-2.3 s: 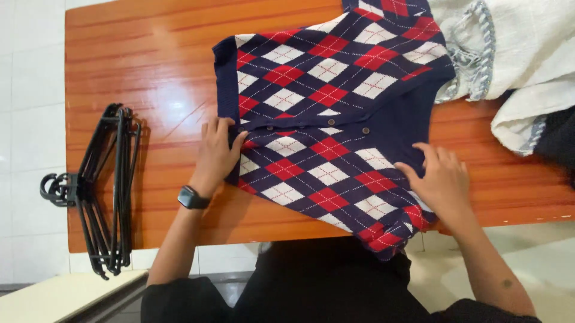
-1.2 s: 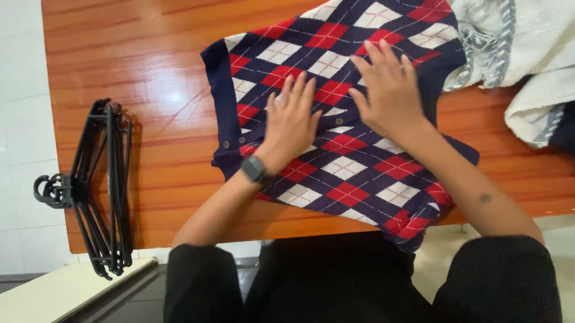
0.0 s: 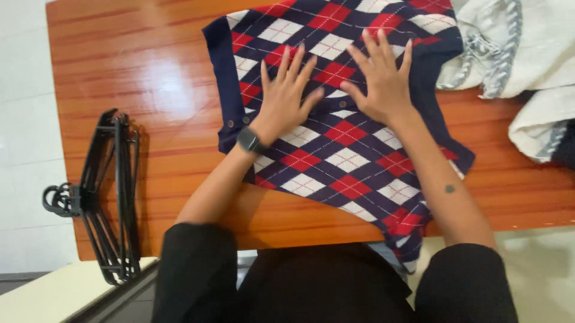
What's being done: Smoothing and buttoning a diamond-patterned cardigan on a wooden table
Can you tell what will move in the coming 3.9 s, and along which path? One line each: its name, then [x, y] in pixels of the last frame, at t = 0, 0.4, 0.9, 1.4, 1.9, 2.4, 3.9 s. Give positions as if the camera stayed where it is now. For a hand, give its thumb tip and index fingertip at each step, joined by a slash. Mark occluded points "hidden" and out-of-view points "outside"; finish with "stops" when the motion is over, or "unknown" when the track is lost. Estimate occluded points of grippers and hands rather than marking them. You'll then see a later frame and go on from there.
navy, red and white argyle cardigan: [334, 112] [330, 110] [331, 115] [328, 116] [323, 114] [329, 111] [324, 97]
left hand: [323, 91]/[315, 56] [255, 92]/[234, 73] [233, 173]/[217, 179] [243, 207]/[227, 208] [262, 141]/[246, 114] [289, 96]/[272, 62] [320, 138]/[309, 101]
right hand: [340, 83]/[349, 46] [349, 88]/[360, 58] [330, 113]/[333, 81] [330, 110]/[333, 81] [329, 104]/[341, 66] [337, 103]/[351, 65] [325, 108]/[325, 78]

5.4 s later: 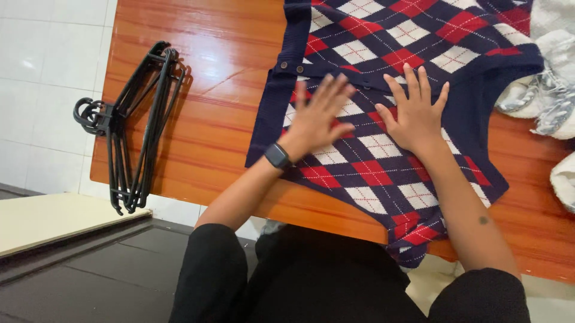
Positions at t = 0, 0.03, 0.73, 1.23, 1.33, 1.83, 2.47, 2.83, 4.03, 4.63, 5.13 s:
left hand: [355, 128]/[352, 86] [350, 120]/[343, 77] [346, 118]/[342, 78] [370, 154]/[378, 116] [362, 136]/[361, 95] [363, 141]/[372, 99] [344, 125]/[356, 100] [337, 115]/[323, 76] [364, 154]/[366, 110] [371, 173]/[379, 130] [350, 124]/[349, 77]

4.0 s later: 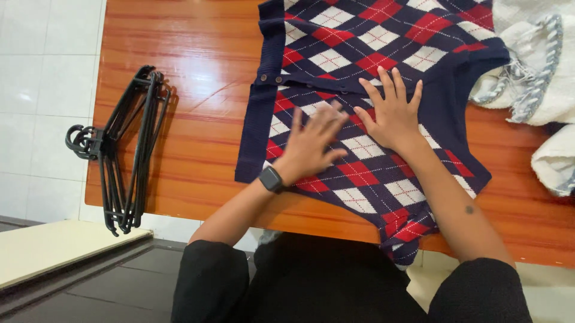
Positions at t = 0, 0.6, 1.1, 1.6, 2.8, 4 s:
left hand: [349, 156]/[347, 115] [357, 174]/[361, 132] [334, 128]/[327, 84] [298, 99]/[272, 66] [345, 127]/[351, 95] [335, 114]/[345, 92]
right hand: [356, 108]/[362, 80] [357, 109]/[363, 81] [358, 110]/[364, 82] [357, 110]/[363, 82] [454, 166]/[467, 138] [414, 141]/[428, 112]

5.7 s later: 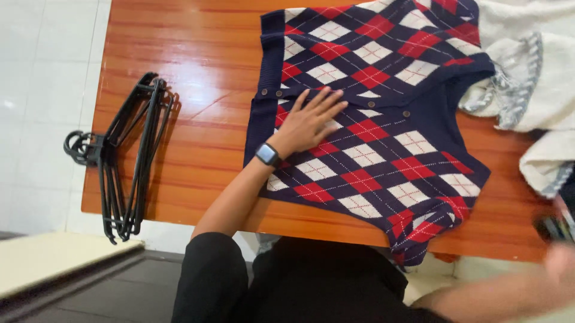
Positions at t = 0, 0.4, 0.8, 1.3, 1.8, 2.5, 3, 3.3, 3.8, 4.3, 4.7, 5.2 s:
black remote control: hidden [381, 28] [374, 28] [378, 30] [392, 19] [398, 17] [400, 21] [409, 15] [405, 17] [405, 16] [401, 17] [398, 19]
left hand: [336, 127]/[344, 101] [362, 142]/[370, 111] [314, 125]/[313, 92] [337, 148]/[337, 115] [339, 142]/[348, 111] [350, 164]/[358, 135] [344, 138]/[344, 118] [319, 147]/[326, 121] [345, 144]/[354, 113] [347, 153]/[348, 117] [322, 131]/[326, 100] [311, 123]/[318, 91]

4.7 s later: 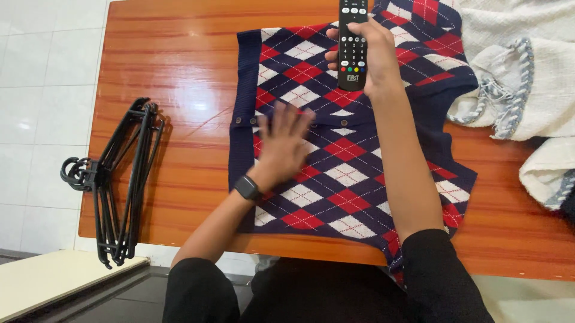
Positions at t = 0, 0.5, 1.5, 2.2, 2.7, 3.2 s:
left hand: [308, 144]/[309, 114] [297, 136]/[301, 106] [311, 146]/[301, 110] [339, 186]/[347, 150] [322, 158]/[317, 120] [317, 153]/[312, 116]
right hand: [351, 27]/[343, 22] [351, 32]/[340, 28] [351, 29]/[342, 24] [364, 23]/[342, 22] [351, 31]/[345, 21] [350, 36]/[345, 22]

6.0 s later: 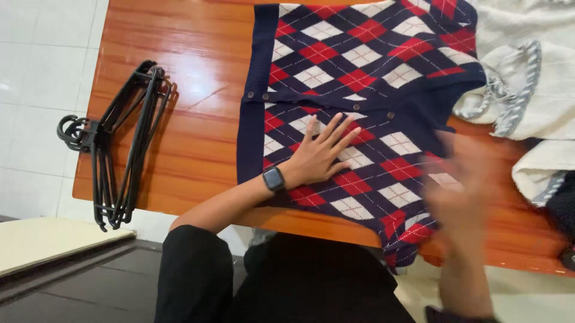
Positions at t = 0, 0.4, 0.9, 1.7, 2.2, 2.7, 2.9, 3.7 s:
left hand: [351, 164]/[358, 128] [246, 136]/[244, 113] [311, 171]/[310, 140] [277, 135]/[263, 112] [308, 153]/[302, 123] [335, 174]/[334, 140] [283, 150]/[268, 123] [344, 128]/[351, 101]
right hand: [455, 172]/[468, 145] [328, 153]/[330, 122] [329, 153]/[332, 122] [332, 153]/[334, 122] [333, 153]/[335, 122] [333, 153]/[334, 123] [332, 152]/[335, 122] [427, 149]/[447, 122]

